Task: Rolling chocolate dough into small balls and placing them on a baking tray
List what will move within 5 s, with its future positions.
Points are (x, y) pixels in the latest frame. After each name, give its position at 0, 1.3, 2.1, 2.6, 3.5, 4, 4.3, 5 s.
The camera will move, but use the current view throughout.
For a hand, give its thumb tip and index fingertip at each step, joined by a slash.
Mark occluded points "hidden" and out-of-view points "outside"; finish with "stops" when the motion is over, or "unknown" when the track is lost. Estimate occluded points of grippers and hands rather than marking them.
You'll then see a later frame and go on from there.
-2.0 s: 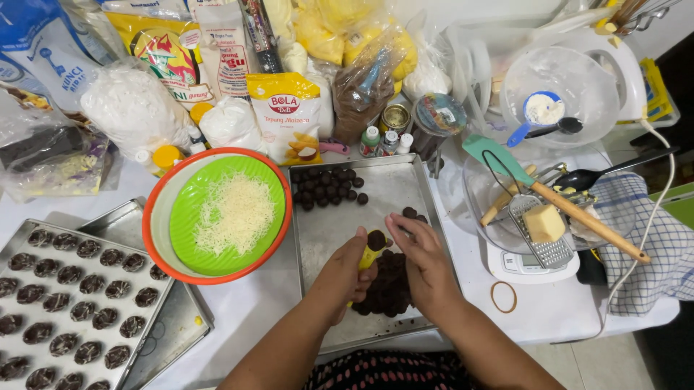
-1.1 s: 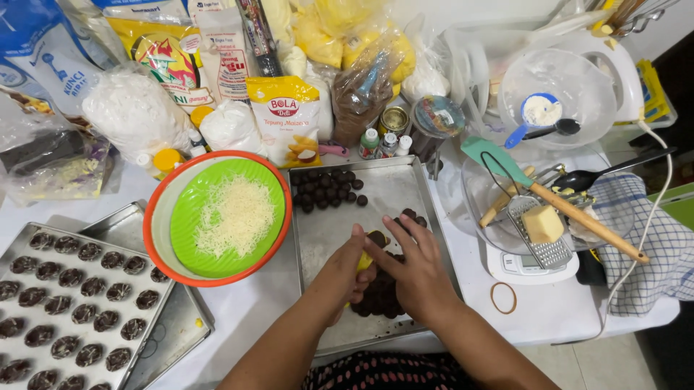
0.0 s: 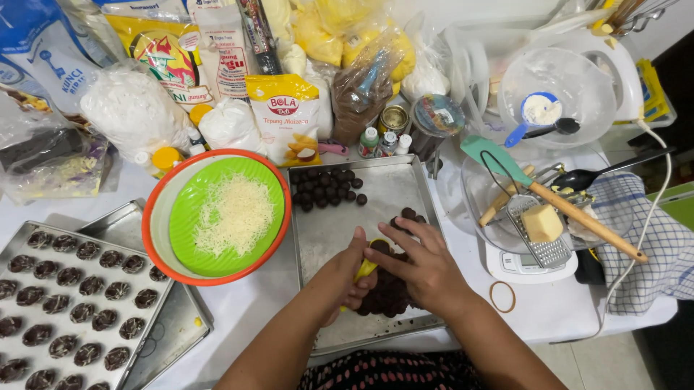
yellow measuring spoon: (368, 265) (368, 250) (369, 248) (367, 248) (375, 265) (378, 259) (366, 256) (356, 240)
chocolate dough portion: (380, 248) (426, 218) stops
chocolate dough portion: hidden hidden hidden hidden hidden (378, 246) (372, 242) (360, 233)
left hand: (360, 224)/(369, 265) (363, 228)/(376, 252) (364, 229)/(376, 252) (364, 230)/(373, 249) (377, 241)/(390, 254) (380, 240)/(393, 252) (360, 228)/(391, 249) (367, 229)/(374, 250)
right hand: (395, 259)/(369, 252) (421, 222)/(423, 211) (392, 266)/(373, 254) (398, 259)/(380, 253) (387, 252)/(378, 244) (391, 249)/(386, 240) (399, 262)/(387, 259) (415, 277)/(401, 271)

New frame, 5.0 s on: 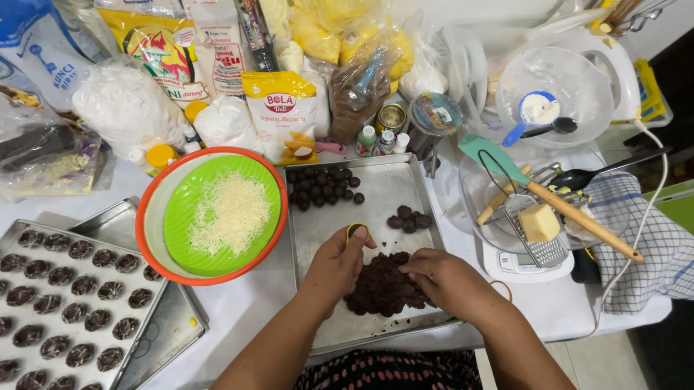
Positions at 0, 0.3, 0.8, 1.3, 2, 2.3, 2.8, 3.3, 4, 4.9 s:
yellow measuring spoon: (352, 239) (355, 239) (356, 251) (368, 253) (366, 253) (365, 254) (358, 253) (370, 249) (374, 248) (368, 266)
chocolate dough portion: (357, 232) (356, 230) (362, 235) (370, 240) (392, 220) (401, 211) (383, 228) stops
chocolate dough portion: hidden hidden hidden hidden hidden hidden hidden hidden (410, 240) (377, 250)
left hand: (364, 228)/(371, 250) (357, 221)/(373, 246) (346, 217)/(379, 251) (365, 230)/(378, 255) (380, 232)/(383, 253) (357, 222)/(380, 253) (350, 227)/(369, 258) (365, 221)/(383, 255) (370, 225)/(381, 241) (373, 239)/(385, 241)
right hand: (412, 276)/(398, 270) (412, 249)/(404, 245) (387, 241)/(386, 238) (408, 277)/(398, 276) (384, 244)/(378, 233) (400, 215)/(402, 200) (391, 221)/(386, 218) (402, 272)/(397, 257) (409, 243)/(408, 235) (378, 254)/(376, 242)

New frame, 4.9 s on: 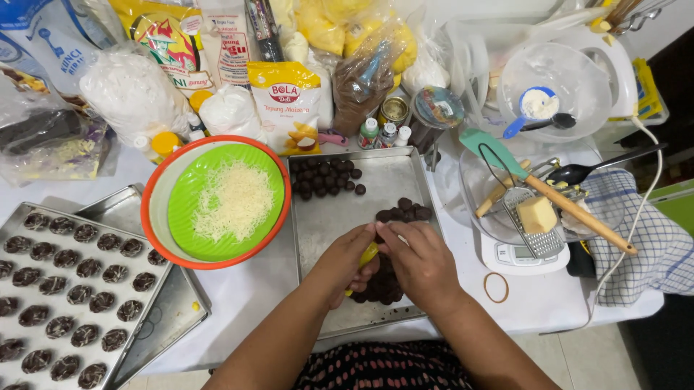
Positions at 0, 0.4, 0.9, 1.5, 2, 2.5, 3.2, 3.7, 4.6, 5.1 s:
yellow measuring spoon: (369, 253) (367, 246) (370, 250) (371, 253) (372, 248) (378, 257) (372, 251) (370, 248) (367, 239) (366, 234)
chocolate dough portion: (378, 237) (377, 228) (379, 233) (384, 239) (381, 226) (392, 237) (386, 231) (380, 230) (408, 205) (419, 194)
left hand: (375, 226)/(386, 230) (369, 220)/(380, 224) (370, 220)/(382, 227) (373, 221)/(390, 249) (372, 217)/(382, 223) (379, 219)/(399, 248) (364, 210)/(396, 234) (371, 220)/(384, 228) (384, 225)/(385, 244) (360, 207)/(385, 227)
right hand: (379, 242)/(378, 229) (403, 237)/(388, 214) (388, 250)/(380, 226) (381, 250)/(377, 230) (395, 254)/(390, 216) (381, 248)/(387, 213) (386, 262)/(374, 232) (399, 250)/(396, 226) (384, 238)/(380, 227) (418, 196)/(418, 187)

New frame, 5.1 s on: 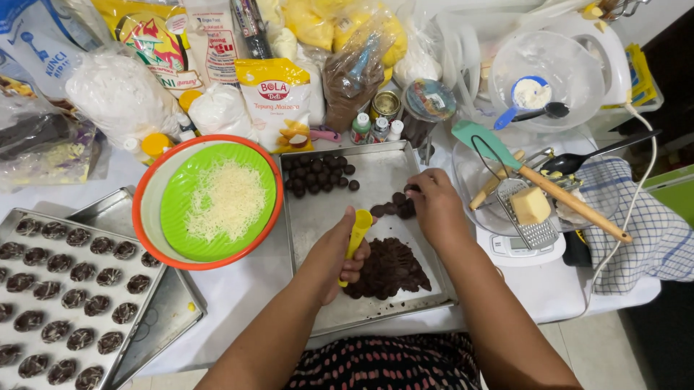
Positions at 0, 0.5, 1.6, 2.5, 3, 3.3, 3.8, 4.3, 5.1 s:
yellow measuring spoon: (358, 232) (352, 231) (361, 236) (369, 257) (363, 251) (365, 250) (361, 249) (364, 252) (372, 252)
left hand: (350, 205)/(377, 224) (348, 207)/(372, 220) (359, 215)/(380, 227) (373, 230)/(387, 244) (365, 229)/(381, 240) (366, 225)/(382, 244) (362, 213)/(381, 242) (368, 227)/(378, 230) (373, 227)/(389, 242)
right hand: (411, 192)/(411, 183) (405, 219)/(380, 213) (401, 248)/(400, 246) (378, 241)/(374, 226) (394, 243)/(376, 229) (406, 235)/(381, 218) (399, 242)/(366, 229) (399, 236)/(370, 220) (382, 239)/(378, 233)

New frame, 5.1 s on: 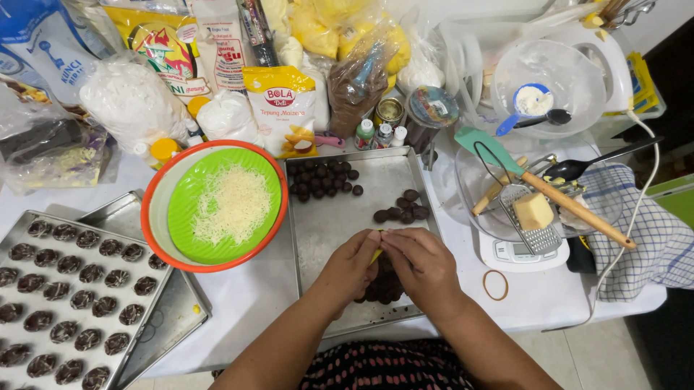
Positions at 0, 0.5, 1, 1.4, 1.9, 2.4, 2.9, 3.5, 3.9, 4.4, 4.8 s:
yellow measuring spoon: (375, 255) (371, 252) (365, 250) (367, 256) (367, 254) (366, 255) (373, 258) (370, 262) (361, 243) (358, 239) (357, 240)
chocolate dough portion: (373, 237) (371, 235) (371, 232) (372, 238) (375, 239) (375, 237) (383, 244) (398, 215) (406, 200) stops
left hand: (377, 230)/(393, 245) (373, 228)/(386, 250) (364, 223)/(381, 248) (365, 226)/(379, 249) (357, 219)/(390, 250) (358, 218)/(387, 254) (369, 226)/(387, 263) (371, 228)/(382, 260) (356, 221)/(375, 247) (353, 218)/(374, 233) (351, 220)/(371, 230)
right hand: (385, 242)/(382, 236) (401, 247)/(397, 239) (401, 258)/(384, 246) (408, 250)/(375, 228) (409, 241)/(380, 217) (402, 246)/(368, 243) (382, 262)/(383, 226) (381, 254)/(371, 234) (404, 201)/(406, 193) (418, 256)/(378, 242) (428, 271)/(395, 241)

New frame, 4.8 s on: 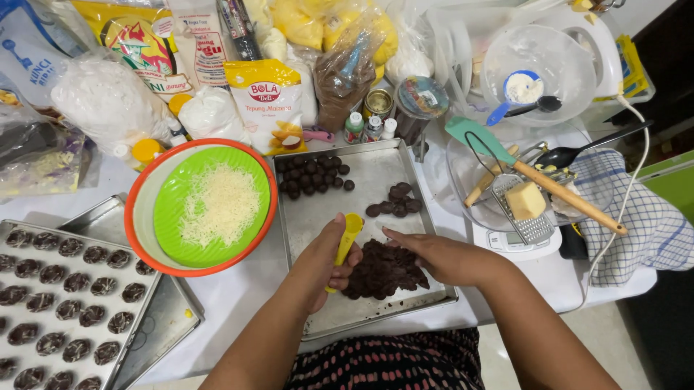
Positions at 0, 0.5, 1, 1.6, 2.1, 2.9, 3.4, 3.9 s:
yellow measuring spoon: (348, 237) (353, 240) (355, 240) (358, 243) (365, 253) (359, 254) (363, 244) (356, 251)
chocolate dough portion: hidden hidden hidden (397, 234) (375, 237) (366, 237) stops
left hand: (341, 217)/(362, 226) (346, 218)/(368, 228) (350, 218)/(370, 233) (353, 222)/(369, 234) (365, 226)/(376, 239) (357, 231)/(372, 230) (361, 226)/(378, 227) (342, 218)/(382, 231)
right hand: (422, 265)/(387, 236) (402, 256)/(398, 252) (397, 238)/(384, 232) (398, 236)/(393, 228) (382, 247)/(374, 222) (372, 250)/(364, 226) (371, 254)/(367, 226) (380, 257)/(359, 235)

